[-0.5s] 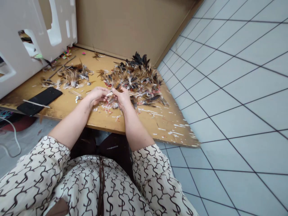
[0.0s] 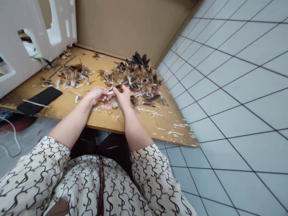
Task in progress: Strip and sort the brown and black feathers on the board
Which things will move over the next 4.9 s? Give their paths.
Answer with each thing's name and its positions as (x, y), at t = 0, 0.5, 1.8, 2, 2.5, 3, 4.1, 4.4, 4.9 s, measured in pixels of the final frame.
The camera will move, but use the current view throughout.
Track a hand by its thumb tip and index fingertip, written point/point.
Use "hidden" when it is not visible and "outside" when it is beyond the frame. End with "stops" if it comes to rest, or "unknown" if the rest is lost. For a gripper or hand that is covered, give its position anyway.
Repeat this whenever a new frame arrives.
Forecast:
brown feather tuft: (116, 89) (116, 91) (116, 90) (116, 90) (113, 85) (112, 83) (115, 88) (113, 89) (107, 80)

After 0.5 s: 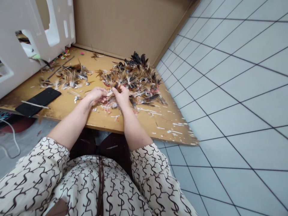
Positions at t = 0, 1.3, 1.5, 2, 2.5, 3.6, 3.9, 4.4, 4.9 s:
brown feather tuft: (115, 91) (115, 90) (115, 90) (112, 85) (111, 83) (114, 88) (112, 89) (106, 80) (101, 75)
left hand: (108, 96)/(108, 95) (111, 94)/(108, 97) (112, 94)/(109, 97) (108, 92)/(109, 94) (108, 91)/(108, 92) (112, 91)/(110, 95) (113, 93)/(109, 97) (106, 89)/(106, 89) (102, 85)/(102, 85)

